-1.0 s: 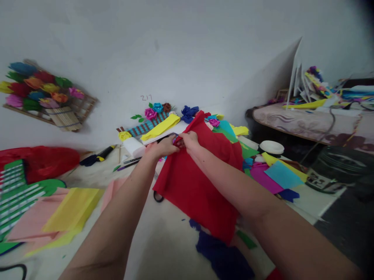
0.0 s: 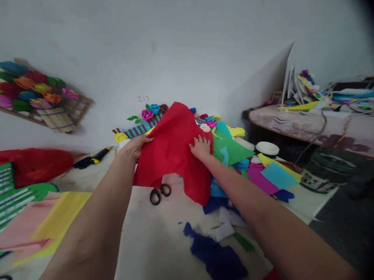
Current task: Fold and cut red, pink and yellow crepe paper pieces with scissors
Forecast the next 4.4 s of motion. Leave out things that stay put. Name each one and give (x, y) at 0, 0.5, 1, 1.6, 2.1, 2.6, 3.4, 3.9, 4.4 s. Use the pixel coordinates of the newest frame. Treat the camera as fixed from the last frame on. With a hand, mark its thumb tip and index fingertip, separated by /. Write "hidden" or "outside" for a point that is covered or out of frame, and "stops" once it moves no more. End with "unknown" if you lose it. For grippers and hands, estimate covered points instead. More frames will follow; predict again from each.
red crepe paper sheet: (172, 152) (173, 158) (174, 166) (174, 168) (174, 168) (175, 170) (171, 165) (160, 167) (142, 190)
left hand: (154, 142)/(160, 134) (150, 150)/(155, 144) (150, 157)/(155, 151) (151, 160)/(155, 156) (153, 157)/(154, 157) (153, 154)/(155, 147) (156, 152)/(158, 145) (140, 153)/(145, 148) (124, 171)/(128, 160)
right hand: (190, 145)/(195, 139) (193, 145)/(197, 139) (163, 182)/(160, 158) (154, 176)/(152, 160) (149, 186)/(155, 161) (162, 153)/(168, 147) (168, 137)/(166, 138) (148, 143)/(150, 138) (126, 150)/(121, 154)

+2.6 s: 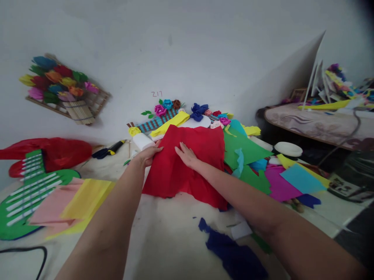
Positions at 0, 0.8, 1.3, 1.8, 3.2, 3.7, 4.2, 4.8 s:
red crepe paper sheet: (187, 165) (184, 160) (174, 160) (158, 182) (171, 144) (173, 142) (161, 155) (159, 153)
left hand: (167, 148)/(168, 141) (170, 146)/(172, 139) (157, 146)/(160, 141) (143, 162)/(145, 152) unknown
right hand: (175, 147)/(180, 143) (182, 132)/(179, 133) (163, 137)/(165, 132) (145, 142)/(139, 146) (175, 121)/(171, 111) (170, 113)/(173, 105) (150, 142)/(151, 138) (149, 179)/(150, 163)

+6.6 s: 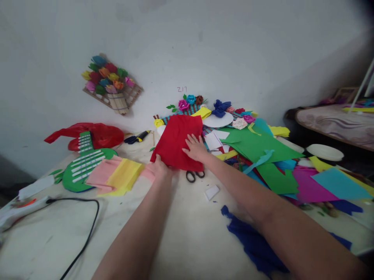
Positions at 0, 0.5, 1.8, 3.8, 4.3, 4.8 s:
red crepe paper sheet: (179, 143) (181, 140) (182, 135) (190, 147) (189, 152) (189, 152)
left hand: (159, 154)/(158, 151) (163, 156)/(159, 151) (178, 156)/(175, 141) (170, 155)/(170, 151) (168, 158)/(168, 156) (168, 159)/(168, 157)
right hand: (183, 149)/(185, 140) (181, 156)/(171, 146) (178, 144)/(175, 145) (207, 136)/(211, 130) (217, 133)/(219, 130) unknown

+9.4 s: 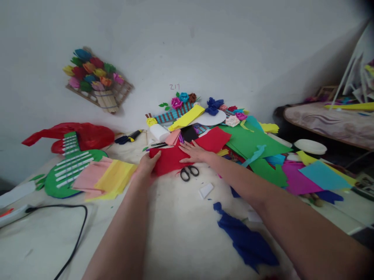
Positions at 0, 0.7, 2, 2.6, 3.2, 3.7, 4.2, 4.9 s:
left hand: (163, 155)/(159, 155) (154, 158)/(148, 148) (151, 159)/(145, 153) (153, 161)/(146, 153) (152, 159)/(150, 151) (152, 161)/(151, 153) (152, 162)/(152, 154) (158, 155)/(158, 150)

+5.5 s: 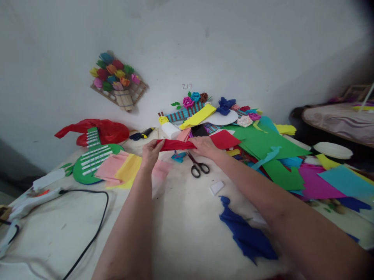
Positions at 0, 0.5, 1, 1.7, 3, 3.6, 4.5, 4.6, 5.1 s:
red crepe paper sheet: (200, 143) (199, 138) (194, 149) (193, 152) stops
left hand: (164, 141)/(165, 142) (157, 136)/(158, 138) (163, 150)/(161, 153) (162, 155)/(157, 161) stops
right hand: (190, 148)/(189, 141) (205, 131)/(203, 128) (204, 140)/(201, 138) (205, 142)/(201, 141) (186, 152)/(184, 155) unknown

